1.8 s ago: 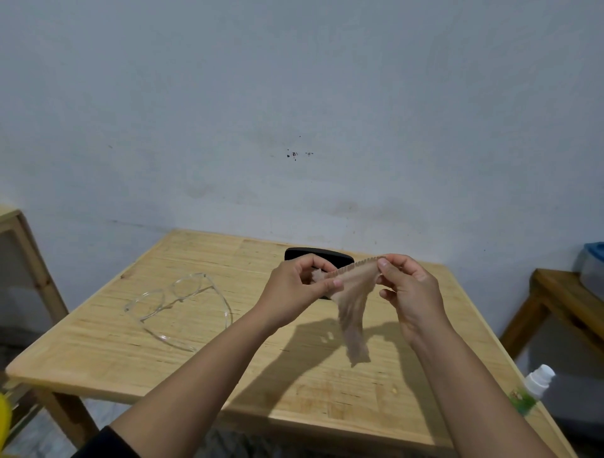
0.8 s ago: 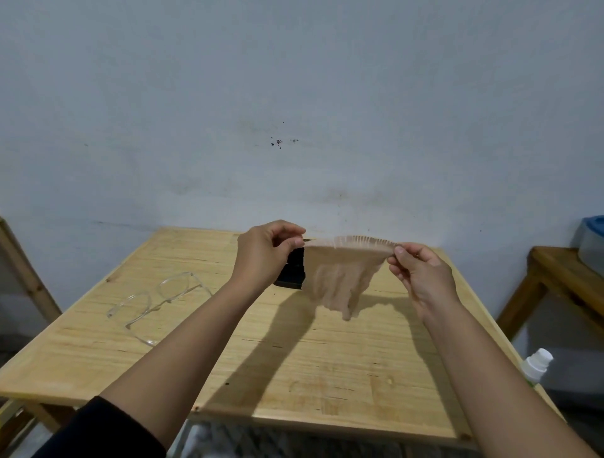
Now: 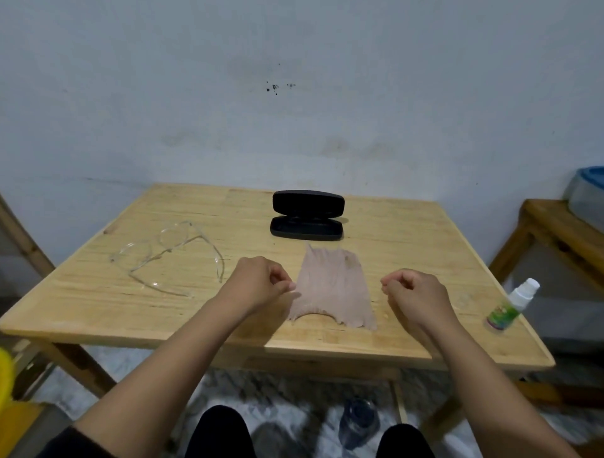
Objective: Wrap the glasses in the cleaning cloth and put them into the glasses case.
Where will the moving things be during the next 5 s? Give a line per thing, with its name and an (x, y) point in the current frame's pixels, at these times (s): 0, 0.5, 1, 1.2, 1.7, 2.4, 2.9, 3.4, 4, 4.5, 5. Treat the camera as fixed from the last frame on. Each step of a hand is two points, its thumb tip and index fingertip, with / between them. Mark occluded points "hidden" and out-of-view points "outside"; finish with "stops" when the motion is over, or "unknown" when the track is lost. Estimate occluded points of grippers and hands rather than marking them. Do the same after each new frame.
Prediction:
clear-framed glasses: (162, 251) (162, 251) (162, 251) (162, 251) (162, 251) (162, 245) (237, 245) (330, 267) (332, 272) stops
left hand: (298, 282)/(293, 280) (314, 268)/(296, 269) (313, 300)/(303, 266) (310, 298)/(301, 269) (153, 260)/(165, 248) (123, 263)/(131, 254) (198, 224)/(202, 214) (298, 241)/(304, 233) (299, 251)/(306, 244) (289, 259)/(288, 242) (301, 317)/(304, 307)
right hand: (387, 278)/(379, 279) (361, 266)/(360, 266) (345, 296)/(344, 275) (344, 296)/(343, 281) (250, 250)/(233, 241) (206, 238)/(196, 237) (287, 205)/(280, 198) (383, 238)/(377, 231) (380, 246)/(376, 239) (390, 267)/(390, 252) (362, 314)/(358, 304)

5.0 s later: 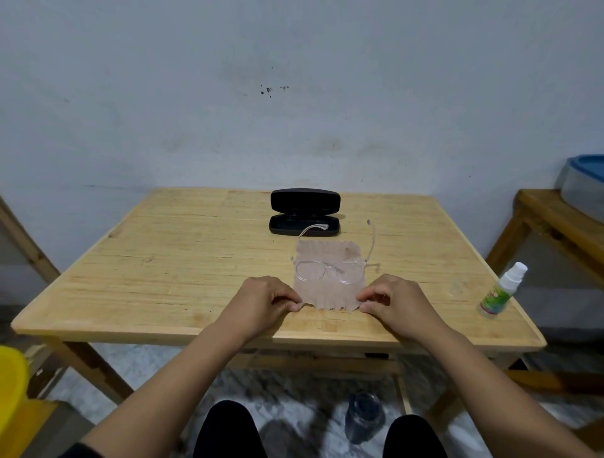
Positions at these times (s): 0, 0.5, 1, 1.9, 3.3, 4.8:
beige cleaning cloth: (329, 277) (329, 261) (329, 257) (331, 263) (330, 267) (310, 223)
clear-framed glasses: (329, 268) (329, 268) (333, 253) (333, 260) (330, 254) (310, 213)
left hand: (301, 309)/(303, 299) (295, 269)/(295, 271) (304, 249)/(305, 250) (301, 242)/(298, 238) (298, 249)/(301, 246) (284, 207)/(288, 205)
right hand: (360, 304)/(355, 295) (365, 271)/(362, 274) (361, 259)/(359, 259) (353, 246)/(356, 243) (363, 256)/(359, 247) (334, 212)/(331, 206)

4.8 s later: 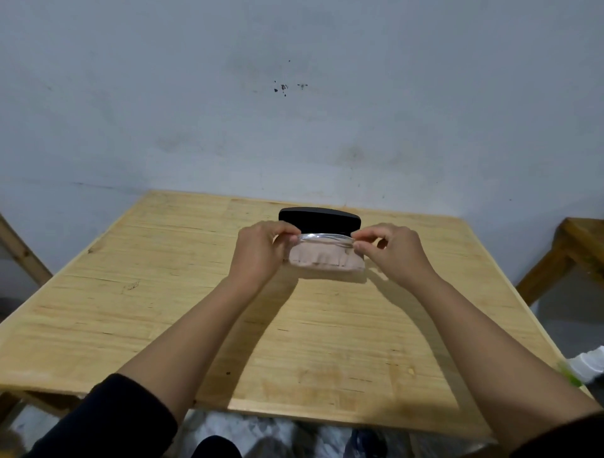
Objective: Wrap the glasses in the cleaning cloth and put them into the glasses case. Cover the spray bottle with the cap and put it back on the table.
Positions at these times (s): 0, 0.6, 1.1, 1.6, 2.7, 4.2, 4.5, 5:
beige cleaning cloth: (326, 256) (316, 248) (316, 248) (316, 248) hidden hidden hidden hidden
black glasses case: (319, 229) (319, 229) (319, 229) (318, 237) (317, 248) (314, 204) stops
left hand: (295, 234)/(299, 231) (288, 232)/(293, 230) (288, 234)/(278, 223) (293, 260)/(280, 235) (289, 255)/(281, 232) (293, 214)/(284, 208) (296, 207)/(283, 195) (356, 201)/(334, 188)
right hand: (355, 244)/(351, 235) (342, 238)/(338, 233) (352, 229)/(351, 228) (352, 212)/(350, 217) (344, 263)/(352, 238) (339, 221)/(348, 204) (349, 226)/(359, 210) (409, 230)/(423, 209)

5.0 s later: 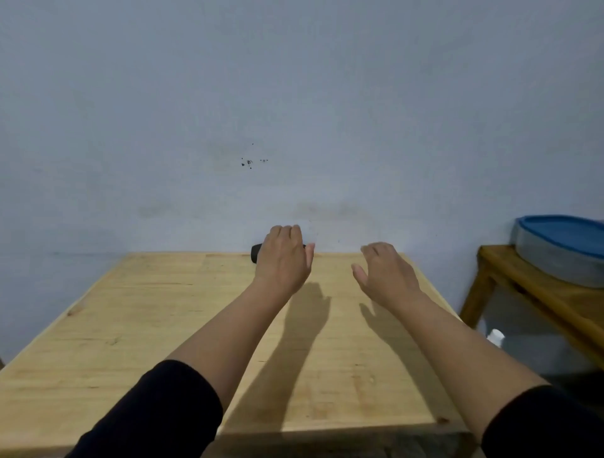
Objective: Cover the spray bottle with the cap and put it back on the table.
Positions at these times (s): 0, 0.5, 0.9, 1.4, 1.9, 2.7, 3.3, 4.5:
small spray bottle with green label: (493, 343) (493, 343) (493, 343) (483, 357) (481, 356) (484, 357) (483, 355) (388, 289)
clear plastic cap: (441, 357) (441, 357) (441, 357) (441, 357) (450, 327) (489, 335) (488, 336) (392, 270)
left hand: (311, 242)/(294, 234) (412, 299)/(391, 280) (428, 367)/(408, 340) (447, 359)/(432, 333) (459, 325)/(455, 315) (479, 354)/(480, 330) (479, 364)/(481, 351) (312, 285)/(301, 274)
right hand: (354, 261)/(363, 245) (471, 298)/(482, 270) (497, 381)/(513, 354) (481, 371)/(495, 346) (480, 372)/(491, 348) (490, 371)/(506, 337) (486, 360)/(494, 325) (385, 297)/(393, 259)

